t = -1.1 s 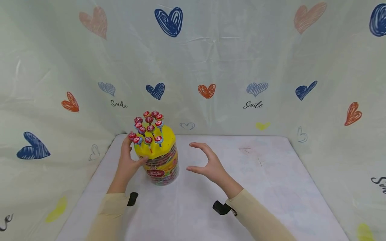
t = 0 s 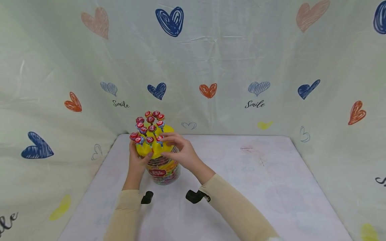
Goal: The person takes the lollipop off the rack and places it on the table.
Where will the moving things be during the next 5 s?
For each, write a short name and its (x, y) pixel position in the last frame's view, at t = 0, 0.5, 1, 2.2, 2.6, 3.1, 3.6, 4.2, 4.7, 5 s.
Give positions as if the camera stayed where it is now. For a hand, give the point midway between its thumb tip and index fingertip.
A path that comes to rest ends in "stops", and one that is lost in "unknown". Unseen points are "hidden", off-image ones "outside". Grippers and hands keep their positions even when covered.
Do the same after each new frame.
blue lollipop with yellow stick: (160, 141) (160, 140) (162, 136) (196, 149) (199, 157) (200, 163) (200, 165) stops
right hand: (158, 147) (157, 147) (159, 140) (193, 150) (196, 158) (197, 165) (197, 167) (196, 168) (197, 165) (190, 158)

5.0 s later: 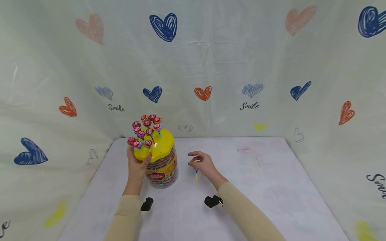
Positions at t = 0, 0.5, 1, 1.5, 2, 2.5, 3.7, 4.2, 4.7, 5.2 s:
green lollipop with red stick: (148, 144) (148, 144) (148, 144) (148, 144) (148, 144) (148, 144) (174, 144) (192, 149) (202, 156) (207, 162)
right hand: (187, 160) (168, 154) (154, 152) (147, 153) (144, 153) (144, 153) (171, 151) (190, 154) (200, 160) (205, 165)

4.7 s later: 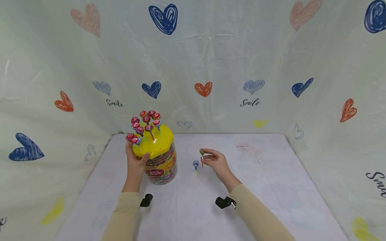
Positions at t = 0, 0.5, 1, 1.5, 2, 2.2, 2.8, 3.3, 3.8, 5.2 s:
green lollipop with red stick: (202, 153) (206, 159) (205, 163) stops
right hand: (200, 157) (204, 162) (202, 166) (201, 166) (201, 166) (200, 167) (200, 166) (203, 163) (188, 154) (153, 132)

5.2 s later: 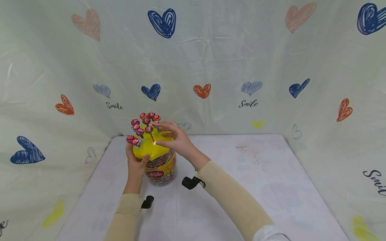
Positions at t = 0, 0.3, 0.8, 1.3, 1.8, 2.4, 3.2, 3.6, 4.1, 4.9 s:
blue lollipop with green stick: (157, 126) (157, 126) (161, 123) (181, 126) (199, 141) (212, 153) (212, 164) stops
right hand: (153, 134) (153, 134) (155, 130) (177, 131) (197, 145) (210, 156) (210, 166) stops

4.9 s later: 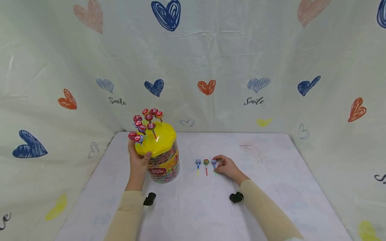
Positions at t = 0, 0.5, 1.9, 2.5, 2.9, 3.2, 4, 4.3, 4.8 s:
green lollipop with red stick: (151, 127) (151, 127) (151, 127) (151, 127) (151, 127) (151, 127) (175, 125) (185, 129) (205, 138)
right hand: (212, 166) (215, 163) (161, 137) (150, 136) (148, 136) (148, 135) (172, 132) (183, 135) (202, 143)

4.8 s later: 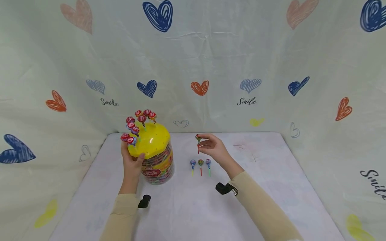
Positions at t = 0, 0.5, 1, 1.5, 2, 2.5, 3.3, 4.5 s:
green lollipop with red stick: (198, 139) (208, 148) (214, 155) (216, 160) (216, 162) (216, 163) (216, 162) hidden
right hand: (196, 143) (207, 151) (213, 158) (215, 163) (214, 164) (214, 165) (215, 163) (179, 144)

